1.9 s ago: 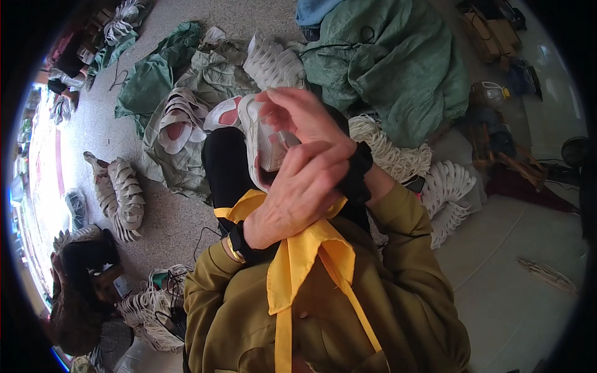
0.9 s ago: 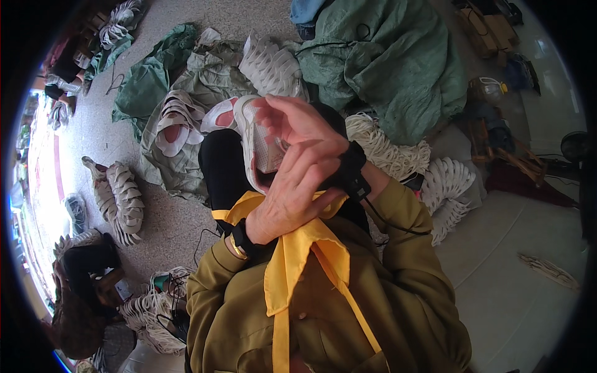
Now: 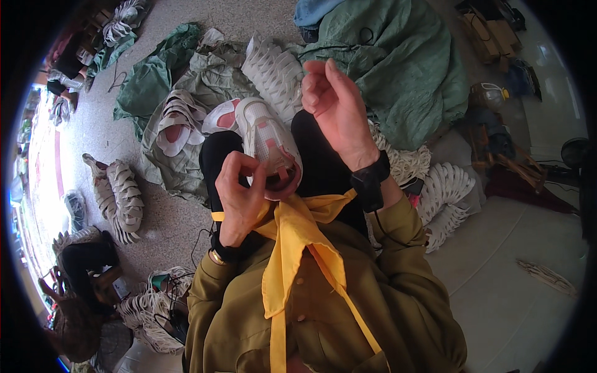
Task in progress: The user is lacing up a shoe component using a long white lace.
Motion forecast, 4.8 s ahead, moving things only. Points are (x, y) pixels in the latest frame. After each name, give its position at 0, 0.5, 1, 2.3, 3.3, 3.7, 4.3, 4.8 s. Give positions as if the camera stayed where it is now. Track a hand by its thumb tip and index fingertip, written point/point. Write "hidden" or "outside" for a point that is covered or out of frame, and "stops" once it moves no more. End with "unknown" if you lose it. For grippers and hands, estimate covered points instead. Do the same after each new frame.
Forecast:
left hand: (263, 165)/(253, 166) (256, 158)/(249, 166) (241, 129)/(242, 137) (267, 159)/(252, 154) (259, 165)/(245, 160) stops
right hand: (335, 61)/(306, 65) (320, 77)/(301, 89) (313, 109)/(303, 117) (291, 150)/(293, 133) (309, 154)/(312, 140) (361, 154)/(363, 145) (361, 153)/(366, 150) (356, 138)/(359, 139)

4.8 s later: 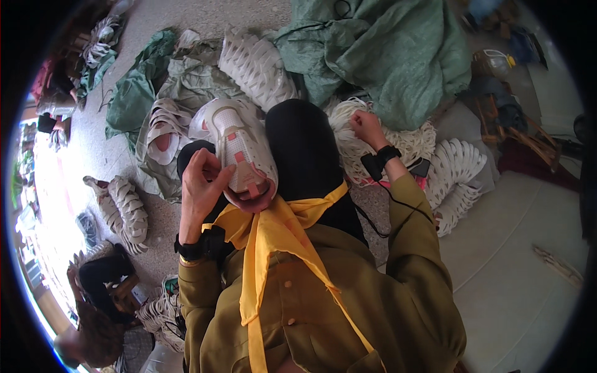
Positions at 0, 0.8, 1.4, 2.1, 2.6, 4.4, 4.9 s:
white and pink shoe upper: (241, 154) (225, 156) (225, 156) (225, 156) (239, 154) (245, 156) (248, 155)
long white lace: hidden (268, 113) (278, 128) (254, 162) (258, 139) (256, 138) (267, 137)
left hand: (231, 169)/(216, 169) (263, 131)/(269, 118) (198, 172)/(203, 176) (239, 173)/(235, 171) (239, 153)/(230, 152) (246, 146)/(234, 146) (247, 141)/(234, 142)
right hand: (350, 121)/(353, 122) (269, 105)/(271, 110) (388, 90)/(385, 95) (275, 153)/(263, 137) (265, 139)/(271, 137) (264, 141)/(263, 135) (262, 138)/(262, 134)

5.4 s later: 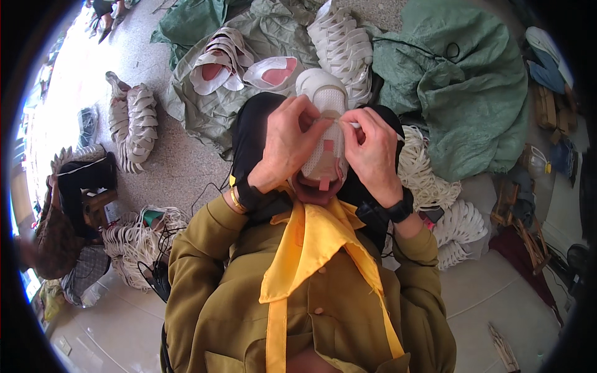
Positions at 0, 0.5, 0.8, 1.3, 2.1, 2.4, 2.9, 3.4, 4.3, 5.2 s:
long white lace: (346, 123) (336, 118) (335, 119) (324, 118) (315, 117) (313, 119) (322, 119) (318, 116) (311, 113) (319, 117)
left hand: (328, 123)/(314, 115) (323, 120)/(312, 114) (322, 124)/(312, 115) (318, 124)/(314, 116) (245, 114)/(245, 113) (270, 126)/(263, 115) (258, 123)/(255, 120) (138, 112)/(138, 110) (100, 123)/(100, 124) (89, 155)/(87, 156)
right hand: (344, 124)/(347, 122) (343, 120)/(344, 116) (344, 122)/(345, 117) (332, 119)/(335, 115) (358, 130)/(358, 120) (359, 132)/(359, 125) (386, 140)/(385, 134) (440, 160)/(437, 153) (440, 173)/(436, 169) (503, 196)/(503, 188)

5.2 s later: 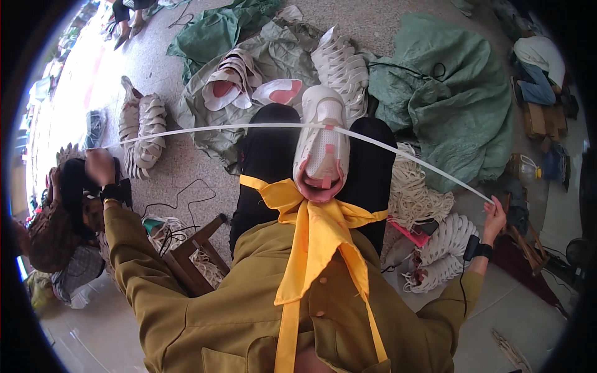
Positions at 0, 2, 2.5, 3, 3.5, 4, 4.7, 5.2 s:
left hand: (98, 150)/(96, 150) (303, 134)/(298, 133) (308, 125)/(304, 125) (310, 126)/(306, 123) (318, 124)/(311, 120) (318, 125)/(311, 122) (317, 128)/(312, 118) (318, 137)/(313, 124)
right hand: (494, 202)/(493, 194) (354, 129)/(353, 118) (345, 126)/(348, 122) (346, 128)/(351, 124) (347, 126)/(355, 126) (348, 128)/(352, 124) (344, 137)/(347, 129) (347, 140)/(344, 132)

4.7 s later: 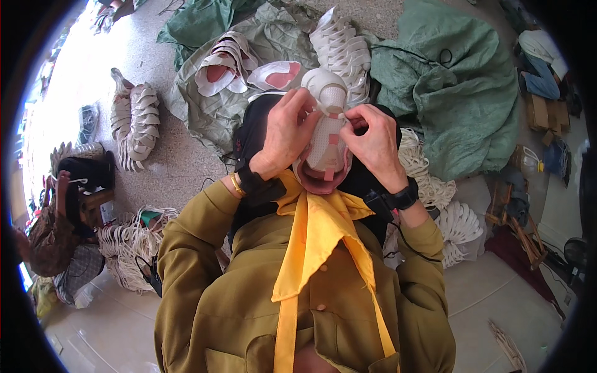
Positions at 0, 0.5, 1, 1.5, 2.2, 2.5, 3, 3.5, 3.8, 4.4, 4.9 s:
white and pink shoe upper: (325, 131) (328, 131) (328, 130) (323, 130) (322, 132) (320, 129) (322, 132) (323, 133) (329, 133) (332, 143) (332, 143)
long white lace: (334, 116) (334, 116) (333, 116) (325, 118) (323, 119) (318, 119) (321, 119) (323, 117) (341, 139) (364, 116) (368, 99)
left hand: (317, 114)/(311, 104) (319, 124)/(314, 110) (314, 122)/(314, 110) (315, 122)/(311, 112) (312, 122)/(312, 115) (312, 121)/(312, 115) (310, 124)/(310, 117) (311, 121)/(309, 115) (312, 125)/(313, 117) (351, 123)/(348, 119) (357, 113)/(357, 117)
right hand: (346, 124)/(349, 116) (350, 128)/(347, 119) (350, 127)/(346, 119) (330, 132)/(333, 127) (326, 125)/(329, 118) (326, 124)/(332, 122) (326, 125)/(329, 120) (328, 125)/(333, 121) (355, 149)/(362, 150) (385, 111)/(386, 109) (383, 92)/(376, 82)

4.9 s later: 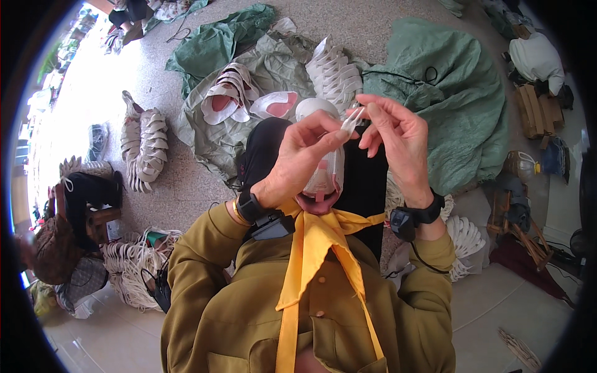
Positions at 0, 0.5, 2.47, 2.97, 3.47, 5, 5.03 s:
long white lace: (352, 120) (342, 132) (436, 120) (434, 122) (426, 154) (327, 151) (327, 151)
left hand: (343, 133)/(344, 137) (337, 157)/(334, 133) (309, 133)/(313, 127) (322, 131)/(322, 126) (307, 158)/(296, 155) (316, 144)/(310, 141) (316, 144)/(309, 141)
right hand: (363, 112)/(358, 105) (349, 117)/(353, 123) unknown

